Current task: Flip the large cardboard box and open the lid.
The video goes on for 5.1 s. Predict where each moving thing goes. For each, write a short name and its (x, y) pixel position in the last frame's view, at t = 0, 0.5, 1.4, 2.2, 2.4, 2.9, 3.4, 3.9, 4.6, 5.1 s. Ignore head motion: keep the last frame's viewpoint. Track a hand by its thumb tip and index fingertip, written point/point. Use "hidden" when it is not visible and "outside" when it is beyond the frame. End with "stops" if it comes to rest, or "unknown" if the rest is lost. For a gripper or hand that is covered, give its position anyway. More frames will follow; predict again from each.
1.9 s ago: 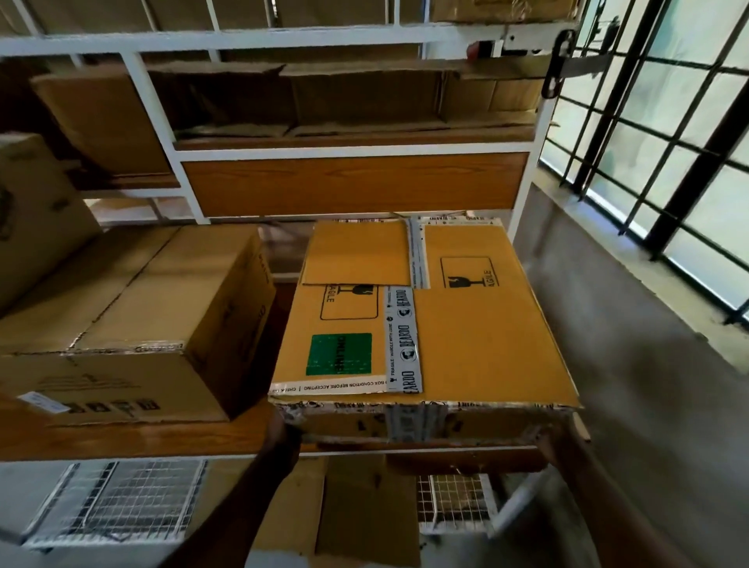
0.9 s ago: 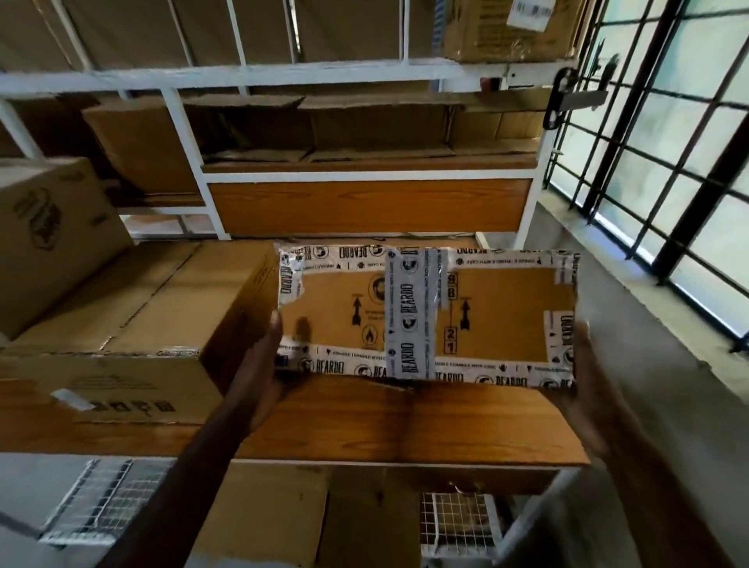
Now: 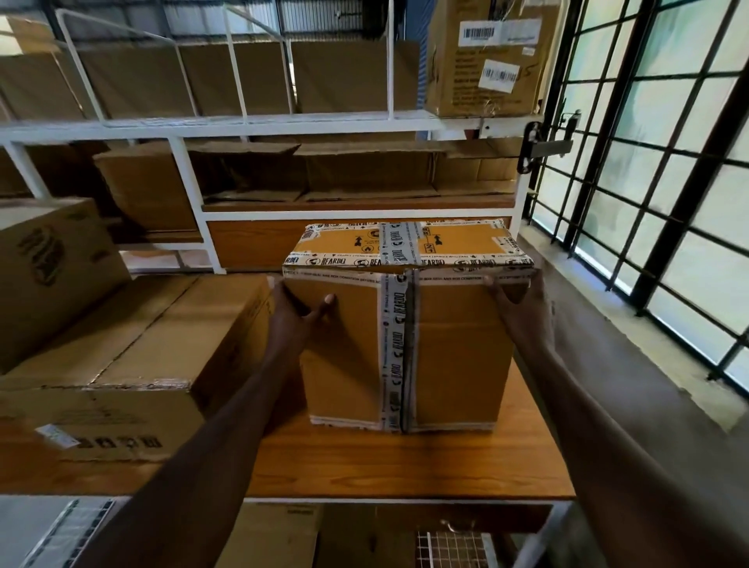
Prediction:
large orange cardboard box with white tape: (405, 328) (406, 324) (405, 375) (404, 378) (402, 375) (405, 375) (439, 380) (471, 384) (476, 384) (484, 382)
left hand: (333, 298)/(295, 275) (341, 332)/(304, 312) (341, 336)/(310, 332) (357, 345)/(335, 330) (356, 343)/(337, 331) (322, 391)/(310, 400) (359, 392)/(328, 393) (386, 406)/(362, 404) (417, 404)/(385, 383) (441, 394)/(437, 339)
right hand: (488, 276)/(521, 270) (465, 335)/(511, 315) (468, 338)/(492, 323) (447, 334)/(464, 319) (446, 332)/(463, 317) (479, 382)/(517, 380) (521, 393)/(554, 389) (557, 397)/(585, 385) (528, 401)/(541, 379) (459, 361)/(453, 347)

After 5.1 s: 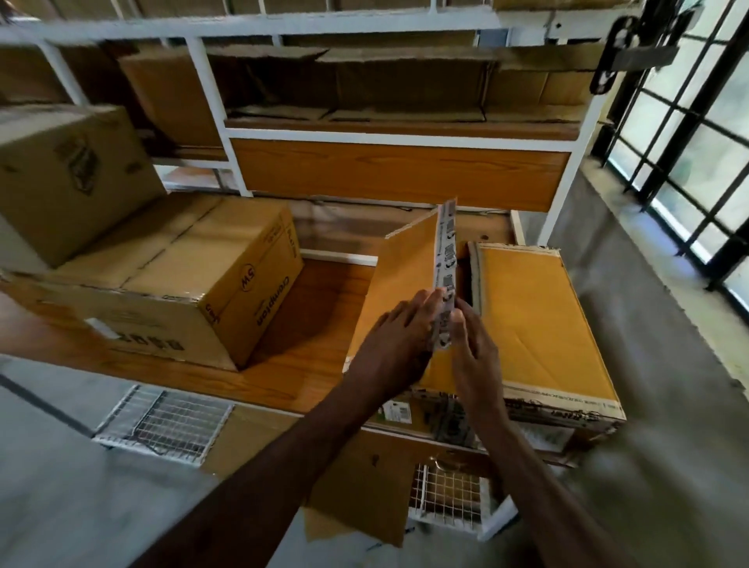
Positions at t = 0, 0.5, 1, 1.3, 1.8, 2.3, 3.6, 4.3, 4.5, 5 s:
large orange cardboard box with white tape: (480, 340) (449, 332) (462, 340) (470, 338) (456, 342) (460, 333) (479, 341) (485, 341) (485, 335) (477, 339)
left hand: (433, 344)/(437, 287) (282, 305)/(280, 257) (311, 386)/(311, 350) (312, 390)/(315, 366) (375, 325)/(387, 290) (523, 386)/(497, 338) (674, 423)/(649, 373) (637, 384)/(620, 362) (523, 329)/(510, 306) (454, 322)/(429, 288)
right hand: (453, 314)/(455, 298) (294, 353)/(308, 298) (312, 384)/(318, 361) (310, 390)/(323, 379) (432, 371)/(436, 334) (506, 339)/(510, 312) (676, 397)/(681, 389) (644, 368)/(643, 351) (552, 336)/(549, 318) (482, 327)/(491, 302)

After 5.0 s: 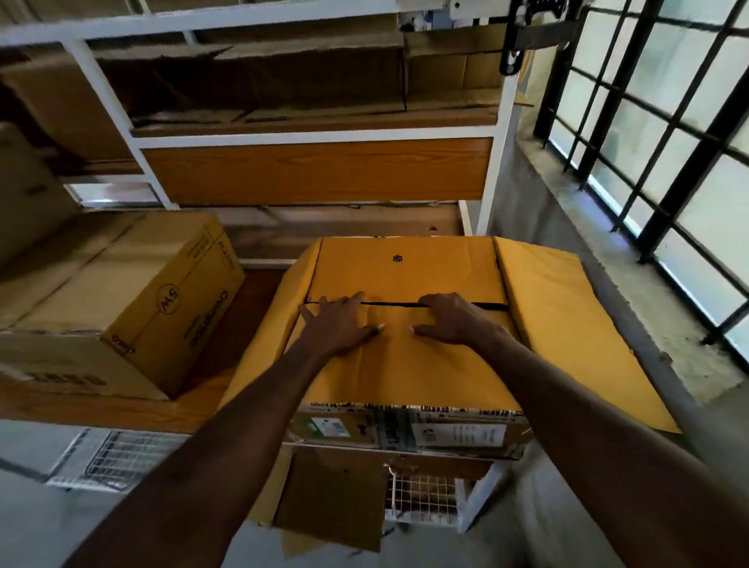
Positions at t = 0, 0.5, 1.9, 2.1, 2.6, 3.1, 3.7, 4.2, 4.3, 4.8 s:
large orange cardboard box with white tape: (410, 340) (384, 363) (393, 398) (393, 397) (401, 394) (386, 386) (400, 352) (399, 313) (402, 309) (408, 296)
left hand: (384, 325)/(360, 291) (368, 292)/(356, 263) (365, 527)/(335, 437) (358, 492)/(333, 403) (356, 468)/(343, 391) (338, 343)/(332, 301) (336, 303)/(344, 277) (332, 192)/(329, 161) (336, 181)/(328, 145) (343, 206)/(316, 174)
right hand: (411, 328)/(422, 300) (403, 312)/(414, 266) (408, 536)/(401, 464) (421, 498)/(432, 402) (428, 479)/(430, 394) (408, 346)/(414, 309) (430, 301)/(418, 268) (457, 196)/(443, 167) (453, 187)/(443, 147) (442, 195)/(455, 155)

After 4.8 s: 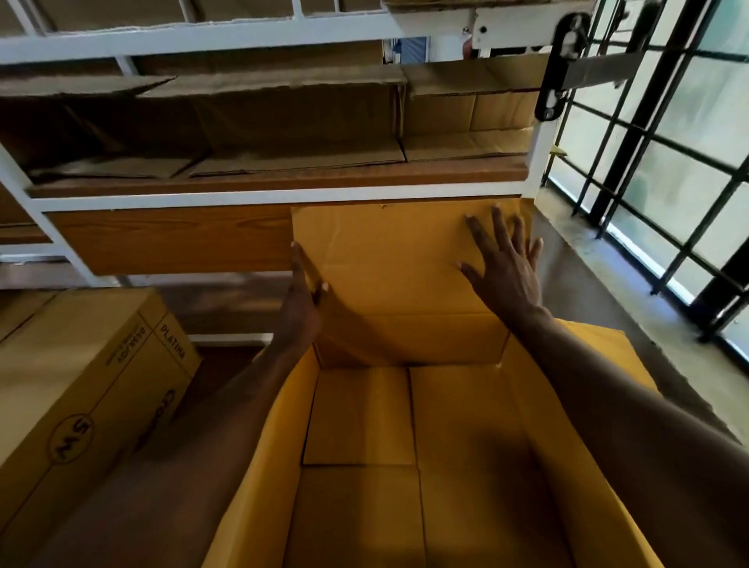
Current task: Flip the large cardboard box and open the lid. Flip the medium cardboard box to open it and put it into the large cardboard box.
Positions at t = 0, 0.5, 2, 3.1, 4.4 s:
large orange cardboard box with white tape: (427, 422) (431, 452) outside outside outside
medium brown Crompton cardboard box: (76, 392) (76, 392) (76, 392) (97, 396) (174, 412)
left hand: (327, 283)/(290, 245) (319, 307)/(291, 274) (212, 482)/(210, 429) outside outside
right hand: (458, 268)/(474, 218) (471, 316)/(504, 264) (262, 483)/(283, 469) outside outside

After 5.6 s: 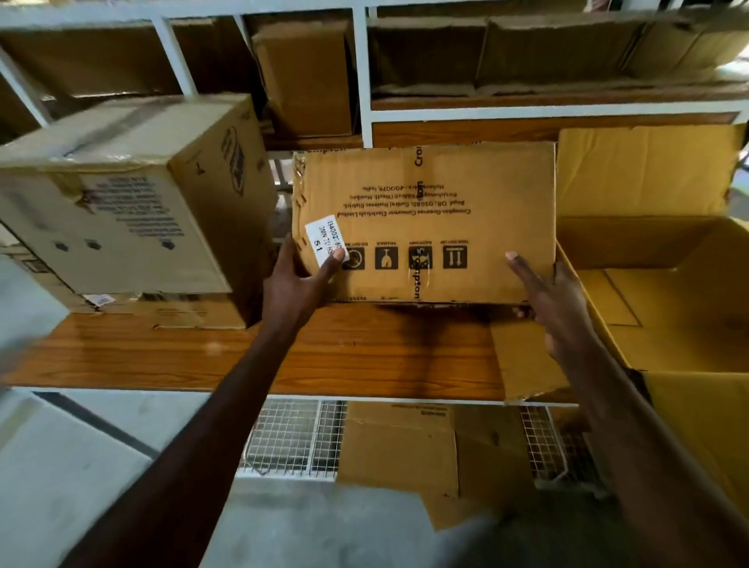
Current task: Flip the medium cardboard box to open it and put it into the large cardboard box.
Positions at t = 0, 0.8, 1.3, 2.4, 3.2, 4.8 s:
medium brown Crompton cardboard box: (424, 225) (418, 233) (418, 233) (418, 297) (420, 294) hidden
left hand: (341, 250)/(310, 228) (352, 203)/(306, 175) (356, 254)/(314, 237) (362, 245)/(332, 232) (339, 292)/(320, 292) unknown
right hand: (511, 254)/(536, 246) (491, 211)/(548, 178) (475, 250)/(521, 251) (472, 249)/(488, 236) (497, 295)/(537, 276) unknown

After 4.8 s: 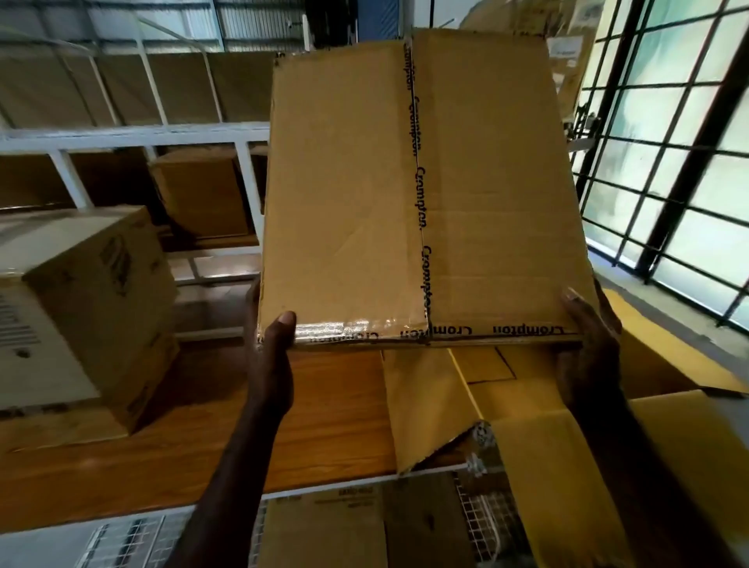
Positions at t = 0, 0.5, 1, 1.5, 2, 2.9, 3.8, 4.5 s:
medium brown Crompton cardboard box: hidden hidden (632, 267) (596, 294) (571, 323) (577, 328) (600, 328) (555, 336)

